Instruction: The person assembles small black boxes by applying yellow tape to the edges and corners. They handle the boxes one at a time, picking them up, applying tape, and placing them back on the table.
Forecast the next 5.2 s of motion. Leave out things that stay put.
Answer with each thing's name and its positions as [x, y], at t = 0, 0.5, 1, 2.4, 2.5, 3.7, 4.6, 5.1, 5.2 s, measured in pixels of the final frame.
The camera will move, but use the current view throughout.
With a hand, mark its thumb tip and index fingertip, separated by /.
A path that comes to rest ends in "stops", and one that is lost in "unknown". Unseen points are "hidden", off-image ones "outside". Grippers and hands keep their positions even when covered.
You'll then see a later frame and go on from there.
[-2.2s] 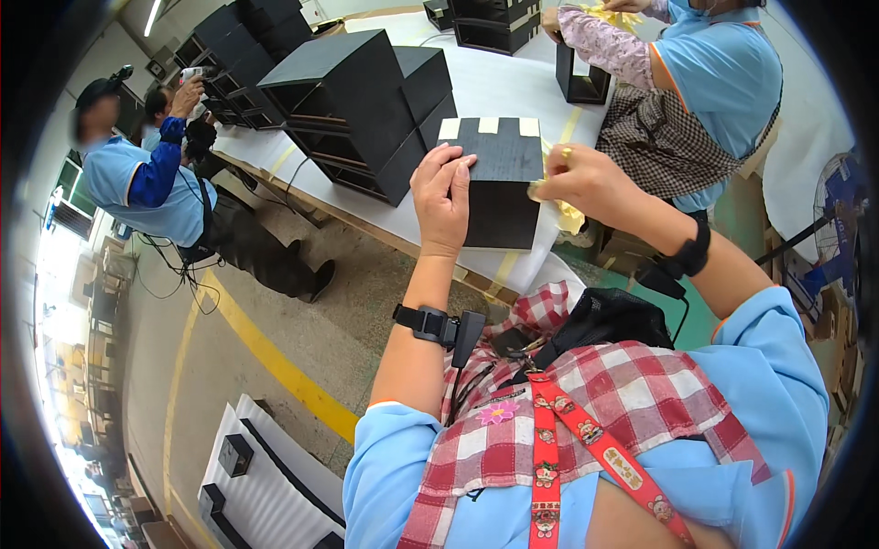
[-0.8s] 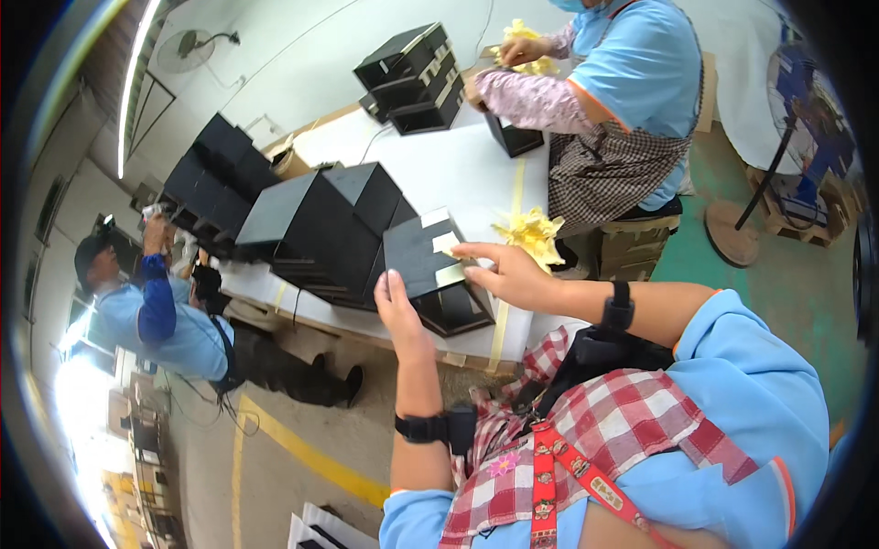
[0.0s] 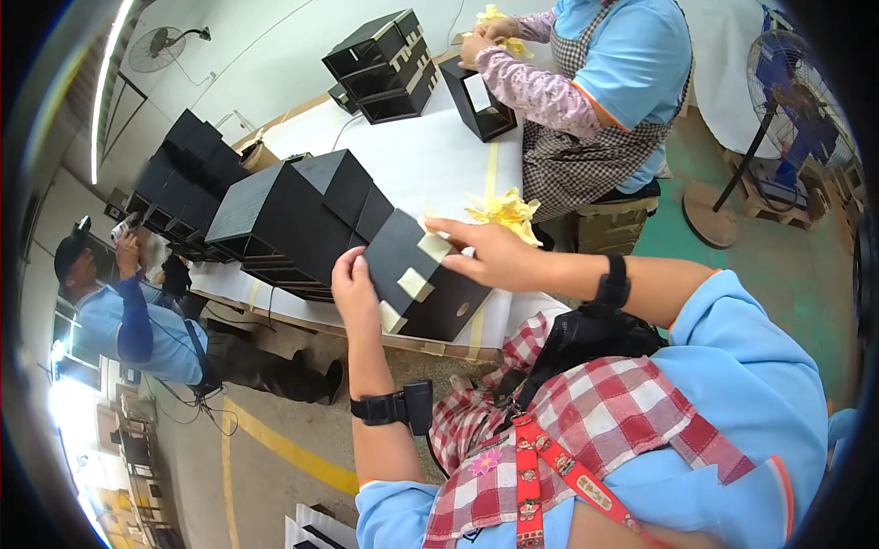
small black box with a round hole: [423, 279] [430, 271] [436, 268] [425, 266] [425, 266] [435, 272] stops
small crumpled wad of yellow tape: [429, 224] [412, 191] [407, 188] [513, 241] [510, 240] [419, 239] [422, 256] [419, 242] [421, 245]
left hand: [359, 259]/[363, 251] [389, 248]/[384, 235] [412, 233]/[395, 219] [426, 247]/[426, 228] [445, 254]/[445, 235] [403, 228]/[395, 219] stops
right hand: [448, 262]/[429, 223] [441, 220]/[411, 193] [435, 222]/[411, 192] [540, 225]/[520, 231] [533, 224]/[513, 229] [421, 237]/[424, 231] [423, 246]/[424, 243] stops

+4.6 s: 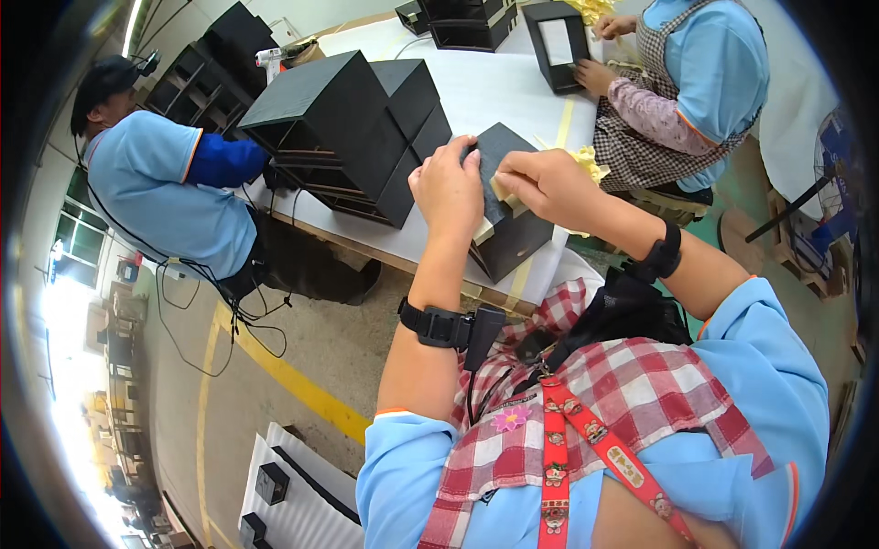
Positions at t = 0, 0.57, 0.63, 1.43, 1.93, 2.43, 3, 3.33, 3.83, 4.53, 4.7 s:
small black box with a round hole: [505, 206] [509, 209] [511, 209] [518, 205] [570, 199] [570, 199] [515, 204] [511, 203] [505, 212] [504, 203] [507, 197]
small crumpled wad of yellow tape: [500, 185] [499, 170] [500, 173] [610, 214] [578, 202] [557, 195] [479, 202] [476, 196] [480, 177] [496, 205] [468, 215]
left hand: [475, 155]/[470, 143] [474, 154]/[470, 143] [473, 154]/[469, 144] [460, 155]/[465, 139] [570, 208]/[562, 191] [537, 192]/[528, 167] [467, 149]/[463, 153] [466, 147]/[465, 151] [472, 142]/[468, 145] [452, 147]/[451, 155] [450, 146]/[449, 156]
right hand: [505, 175]/[505, 173] [500, 168]/[507, 171] [501, 170]/[505, 176] [630, 203]/[615, 213] [595, 206]/[572, 204] [570, 186]/[564, 184] [480, 191]/[481, 185] [479, 190]/[482, 186] [483, 170]/[488, 168] [499, 206]/[504, 202] [479, 217]/[484, 216]

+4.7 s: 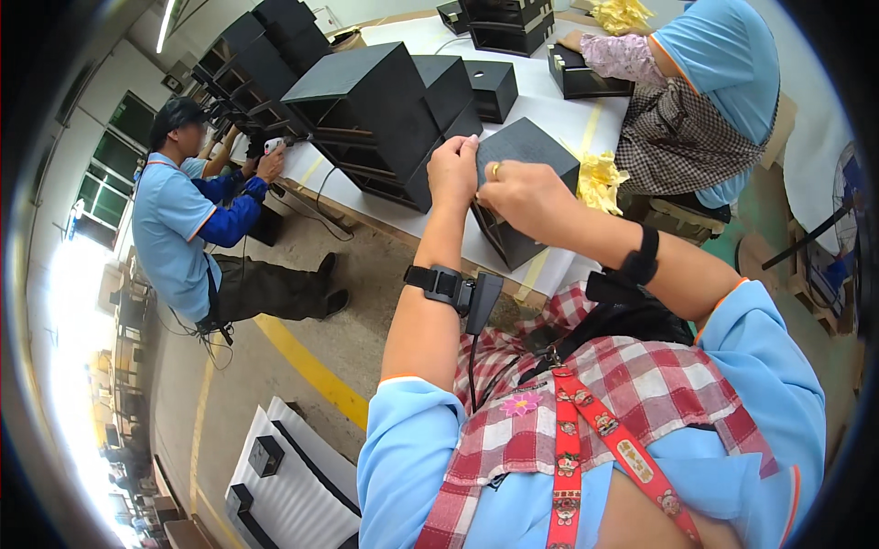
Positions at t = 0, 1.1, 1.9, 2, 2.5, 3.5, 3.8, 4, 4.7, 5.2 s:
small black box with a round hole: [522, 189] [524, 174] [522, 187] [525, 184] [518, 221] stops
small crumpled wad of yellow tape: [482, 198] [579, 218] [592, 198] [593, 198] [581, 200] [538, 247] [523, 262] [514, 272] hidden hidden
long strip of yellow tape: hidden hidden hidden hidden [545, 274] [563, 243] [572, 244] [575, 245] [567, 251] [562, 255]
left hand: [473, 138]/[472, 147] [563, 226]/[556, 211] [530, 246]/[509, 235] [529, 239]/[516, 247] [482, 213]/[500, 218] [508, 193]/[489, 178] stops
right hand: [491, 201]/[496, 200] [575, 224]/[564, 228] [599, 183]/[587, 182] [599, 181]/[586, 181] [585, 195]/[578, 205] [515, 284]/[511, 276] [513, 283]/[510, 274] [515, 282]/[512, 273] [523, 269]/[518, 263] [544, 292]/[536, 283]

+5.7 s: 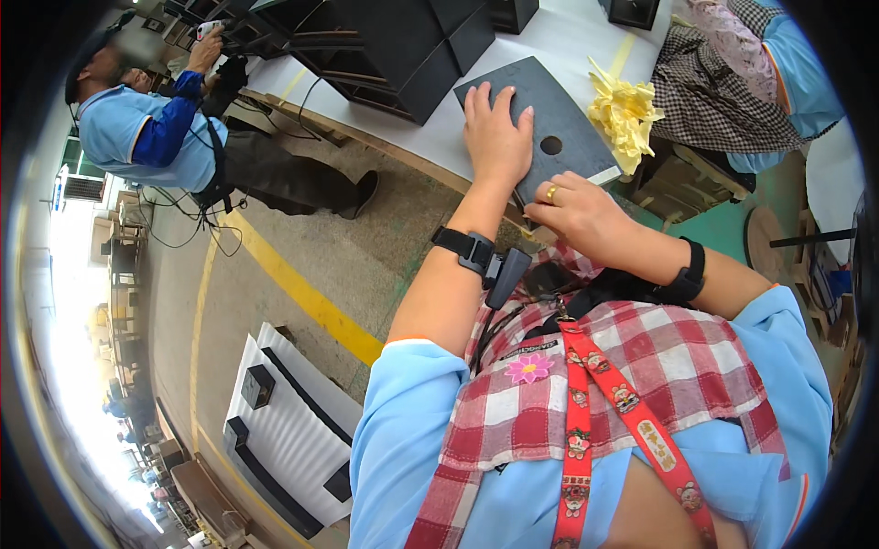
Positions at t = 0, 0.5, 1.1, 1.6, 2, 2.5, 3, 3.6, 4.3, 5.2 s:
small crumpled wad of yellow tape: hidden hidden hidden [526, 205] [526, 206] [526, 208] [586, 191] [598, 161] [559, 125] [594, 199]
long strip of yellow tape: [584, 184] [565, 194] [559, 196] [559, 195] [560, 195] [599, 175] [562, 196] [564, 191] [566, 183] [573, 185]
right hand: [549, 226]/[533, 213] [576, 219]/[570, 211] [571, 231]/[560, 218] [536, 219]/[530, 206] [569, 227]/[565, 220] [531, 223]/[531, 210] [577, 209]/[579, 194] [601, 169]/[584, 152] [564, 135]/[551, 118] [599, 204]/[593, 200]

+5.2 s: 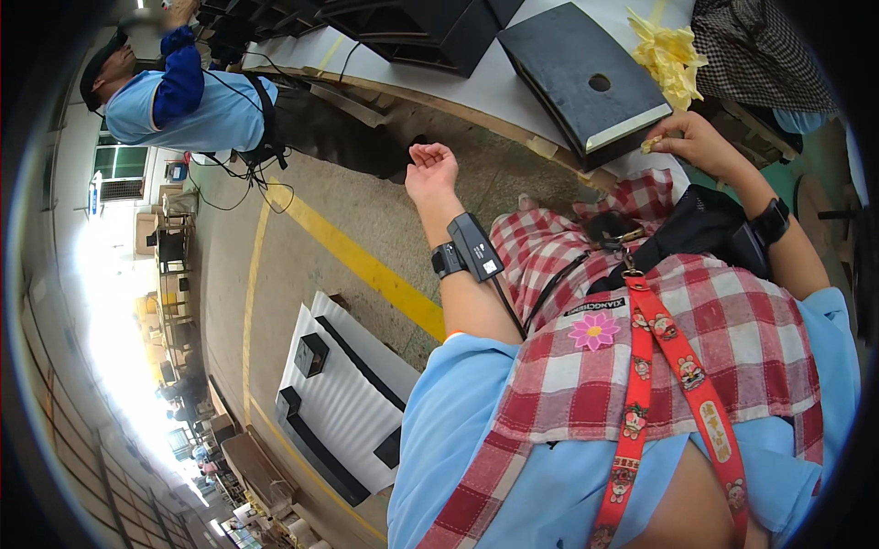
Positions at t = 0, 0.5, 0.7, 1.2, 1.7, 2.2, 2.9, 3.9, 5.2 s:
small black box with a round hole: [585, 82] [578, 75] [594, 86] [608, 71] [602, 64] [615, 96] [632, 118] stops
small crumpled wad of yellow tape: [650, 143] [612, 69] [633, 63] [636, 29] [635, 20] [652, 60] [624, 30] [562, 53] [533, 20]
long strip of yellow tape: [628, 126] [570, 46] [584, 44] [584, 17] [574, 10] [594, 37] [597, 66] [595, 63] [594, 56]
left hand: [406, 170]/[409, 150] [396, 173]/[399, 151] [394, 173]/[398, 152] [400, 153]/[407, 133] [403, 147]/[410, 130] [483, 67]/[481, 57] [595, 94]/[564, 59] [592, 84]/[566, 56] [590, 80]/[561, 50]
right hand: [655, 148]/[649, 145] [619, 70]/[604, 63] [640, 63]/[621, 55] [645, 33]/[625, 28] [643, 22]/[629, 23] [654, 62]/[638, 60] [645, 35]/[619, 10] [584, 43]/[572, 47] [550, 20]/[546, 19]

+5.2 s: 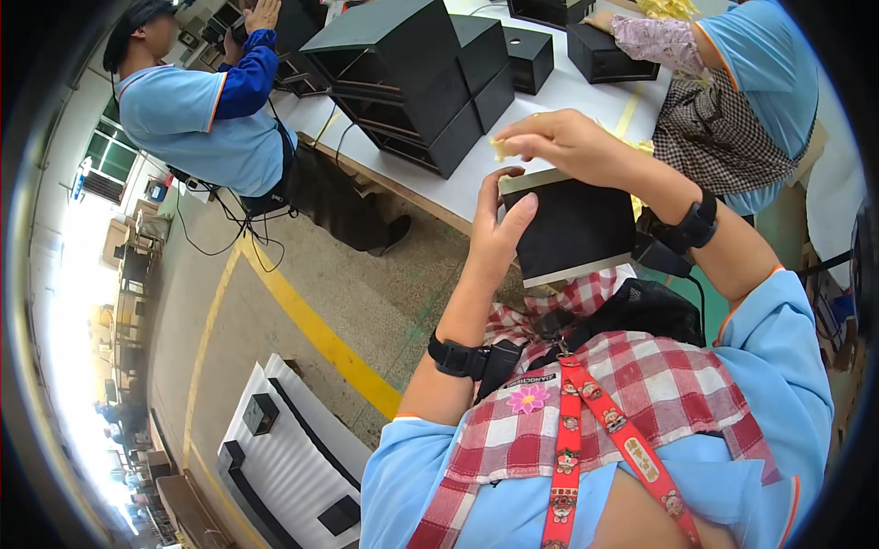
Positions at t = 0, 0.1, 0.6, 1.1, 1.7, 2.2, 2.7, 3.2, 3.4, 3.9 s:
small black box with a round hole: [569, 226] [573, 231] [578, 230] [559, 199] [559, 188] [559, 188] [530, 162] [544, 156] stops
small crumpled wad of yellow tape: [501, 147] [510, 171] [536, 136] [562, 103] [570, 111] [675, 99] [764, 88] [619, 117] [596, 128] [595, 100]
long strip of yellow tape: [541, 178] [540, 180] [534, 184] [555, 137] [570, 128] [648, 128] [721, 119] [607, 187] [587, 153] [558, 153]
left hand: [535, 197]/[520, 170] [536, 201]/[517, 169] [542, 198]/[528, 170] [517, 170]/[512, 154] [583, 167]/[556, 124] [561, 165]/[555, 128] [496, 117]/[484, 97] [606, 184]/[592, 123] [590, 175]/[578, 139] [556, 180]/[542, 142]
right hand: [513, 149]/[511, 146] [502, 179]/[505, 171] [517, 173]/[522, 165] [555, 93]/[559, 106] [574, 95]/[574, 106] [681, 86]/[674, 97] [778, 88]/[759, 82] [631, 98]/[619, 112] [612, 110]/[601, 124] [602, 116]/[587, 106]

